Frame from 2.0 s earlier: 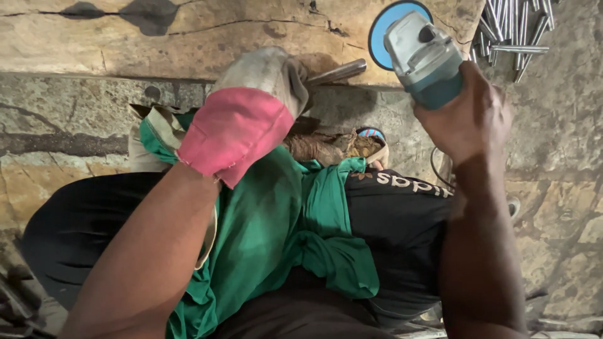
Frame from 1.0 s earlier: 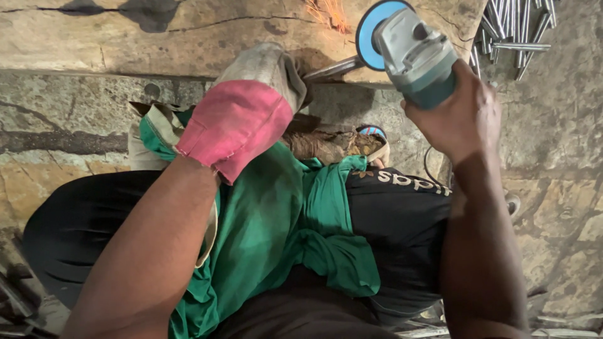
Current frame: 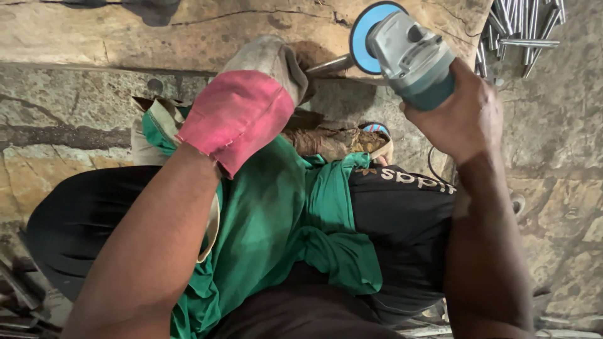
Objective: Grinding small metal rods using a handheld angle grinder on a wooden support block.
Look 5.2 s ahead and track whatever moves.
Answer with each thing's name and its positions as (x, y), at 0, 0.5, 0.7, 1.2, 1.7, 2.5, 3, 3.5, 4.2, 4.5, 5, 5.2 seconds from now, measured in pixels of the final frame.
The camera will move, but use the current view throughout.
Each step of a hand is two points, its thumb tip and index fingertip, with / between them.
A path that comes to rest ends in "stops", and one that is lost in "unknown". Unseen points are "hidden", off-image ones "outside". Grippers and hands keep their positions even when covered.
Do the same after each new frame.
angle grinder with blue disc: (411, 57) (369, 75) (392, 67) (361, 87) (387, 83) (352, 95) (380, 84) (373, 79) (386, 84) (362, 88) (378, 76) (382, 77)
small metal rod: (328, 66) (312, 79) (326, 77) (316, 95) (323, 94) (318, 100) (333, 93) (313, 91) (334, 90) (319, 92) (329, 89) (328, 89)
left hand: (249, 161)/(258, 166) (253, 131)/(263, 137) (246, 128)/(255, 133) (241, 112)/(263, 97) (246, 87)/(260, 78) (279, 100)/(284, 88) (280, 99)/(291, 90) (260, 100)/(257, 104) (287, 86)/(281, 88) (286, 95)/(285, 92) (295, 96)/(291, 102) (292, 96)/(289, 102)
right hand: (406, 109)/(434, 73) (380, 123)/(407, 89) (392, 115)/(422, 86) (375, 135)/(398, 103) (396, 128)/(414, 100) (373, 144)/(390, 111) (388, 129)/(410, 99) (387, 127)/(404, 101) (394, 131)/(420, 98) (376, 132)/(398, 103) (381, 123)/(411, 89) (387, 124)/(413, 91)

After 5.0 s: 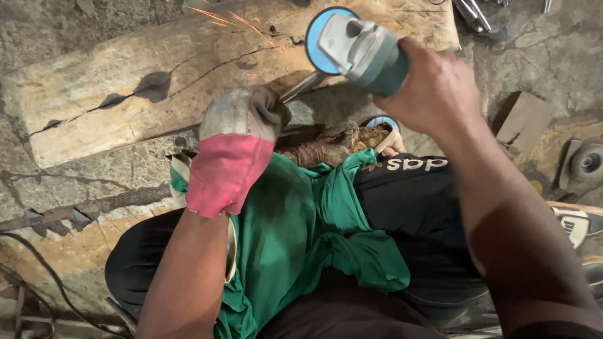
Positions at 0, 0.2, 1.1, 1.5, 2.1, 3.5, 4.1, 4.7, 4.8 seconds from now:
angle grinder with blue disc: (360, 52) (364, 51) (390, 38) (386, 40) (352, 61) (406, 21) (364, 49) (368, 40) (369, 39)
small metal rod: (300, 88) (302, 87) (305, 82) (300, 82) (284, 89) (292, 80) (291, 84) stops
left hand: (269, 106)/(268, 112) (269, 106)/(269, 112) (272, 104)/(271, 108) (264, 101)/(260, 96) (257, 111)/(251, 85) (254, 100)/(257, 88) (258, 100)/(261, 92) (265, 105)/(263, 99) (267, 108)/(264, 101)
right hand: (377, 100)/(403, 51) (385, 99)/(407, 52) (402, 86)/(430, 39) (401, 93)/(431, 39) (374, 108)/(400, 57) (412, 80)/(438, 31) (379, 98)/(403, 51) (380, 92)/(403, 43) (381, 93)/(403, 43)

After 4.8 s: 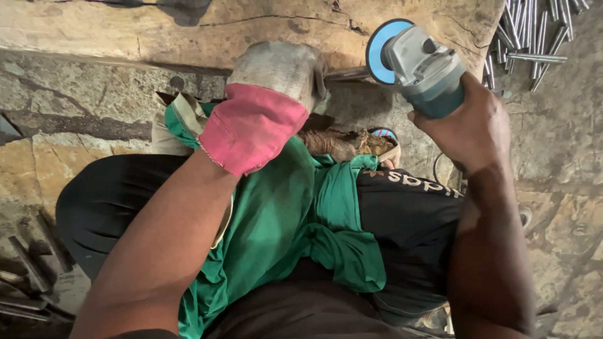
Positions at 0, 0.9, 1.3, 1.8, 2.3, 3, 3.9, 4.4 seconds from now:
angle grinder with blue disc: (422, 68) (442, 60) (449, 62) (421, 66) (430, 61) (411, 67) (424, 67) (443, 65)
left hand: (315, 87)/(312, 79) (282, 115)/(301, 100) (285, 106)/(285, 111) (287, 95)/(289, 96) (285, 82)/(292, 80) (274, 93)/(280, 100) (284, 107)/(288, 108) (268, 86)/(261, 101)
right hand: (415, 117)/(445, 84) (434, 109)/(471, 79) (441, 111)/(471, 80) (415, 116)/(447, 83) (424, 113)/(457, 78) (410, 117)/(440, 85) (419, 116)/(451, 85) (435, 113)/(468, 81)

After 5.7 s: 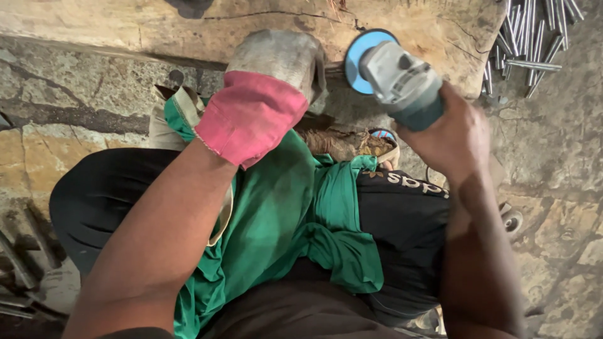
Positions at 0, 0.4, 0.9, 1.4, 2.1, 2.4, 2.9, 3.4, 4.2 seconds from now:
angle grinder with blue disc: (399, 80) (409, 69) (409, 65) (430, 81) (399, 93) (389, 90) (412, 77) (435, 67) (446, 61)
small metal rod: (334, 69) (339, 69) (349, 74) (354, 80) (334, 89) (335, 84) (345, 72) (360, 67) (366, 63)
left hand: (281, 101)/(279, 103) (280, 105)/(280, 102) (310, 73)/(314, 71) (319, 81)/(313, 86) (309, 96)/(305, 94) (311, 80)/(316, 89) (316, 76)/(319, 74) (304, 86)/(312, 76) (291, 106)/(295, 96)
right hand: (400, 125)/(430, 92) (403, 115)/(435, 84) (402, 114)/(435, 79) (425, 126)/(460, 97) (408, 139)/(435, 101) (402, 139)/(425, 102) (412, 125)/(442, 91) (424, 115)/(451, 77) (430, 110)/(460, 78)

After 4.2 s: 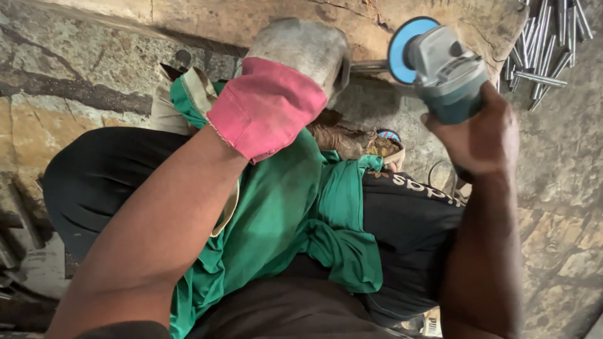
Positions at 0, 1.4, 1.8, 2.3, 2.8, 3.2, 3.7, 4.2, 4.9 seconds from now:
angle grinder with blue disc: (445, 70) (432, 77) (406, 82) (440, 76) (432, 83) (412, 81) (407, 86) (391, 82) (406, 81)
small metal rod: (369, 66) (360, 61) (344, 61) (355, 64) (346, 69) (344, 70) (340, 72) (334, 72) (343, 76)
left hand: (291, 103)/(296, 94) (276, 97)/(273, 94) (283, 95)/(282, 91) (292, 85)/(292, 77) (306, 75)/(306, 72) (305, 74)/(306, 67) (301, 74)/(303, 67) (306, 76)/(308, 66) (306, 75)/(305, 73)
right hand: (427, 116)/(457, 87) (426, 118)/(456, 92) (406, 129)/(436, 98) (435, 114)/(462, 100) (425, 127)/(453, 97) (404, 126)/(430, 91) (400, 131)/(426, 98) (394, 129)/(420, 104) (402, 125)/(430, 97)

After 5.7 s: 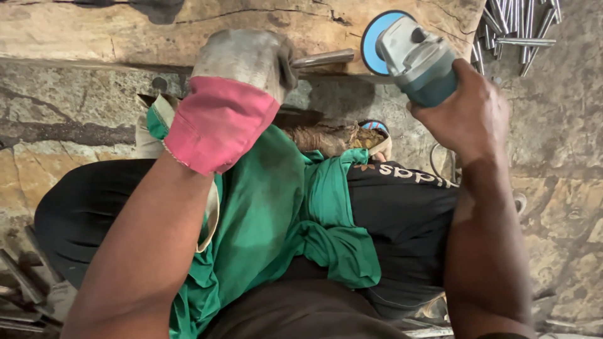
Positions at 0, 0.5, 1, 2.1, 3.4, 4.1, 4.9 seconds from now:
angle grinder with blue disc: (415, 57) (406, 63) (376, 65) (378, 70) (376, 80) (395, 72) (399, 63)
small metal rod: (320, 59) (323, 59) (309, 63) (311, 69) (312, 74) (317, 70) (324, 70)
left hand: (286, 69)/(288, 68) (287, 68)/(286, 60) (278, 61)/(283, 64) (275, 72)/(281, 64) (286, 83)/(282, 77) (281, 86)/(279, 85) (289, 80)/(283, 79)
right hand: (413, 108)/(443, 73) (406, 116)/(435, 82) (386, 111)/(412, 77) (392, 116)/(420, 76) (385, 124)/(412, 84) (395, 119)/(424, 80) (398, 112)/(434, 72)

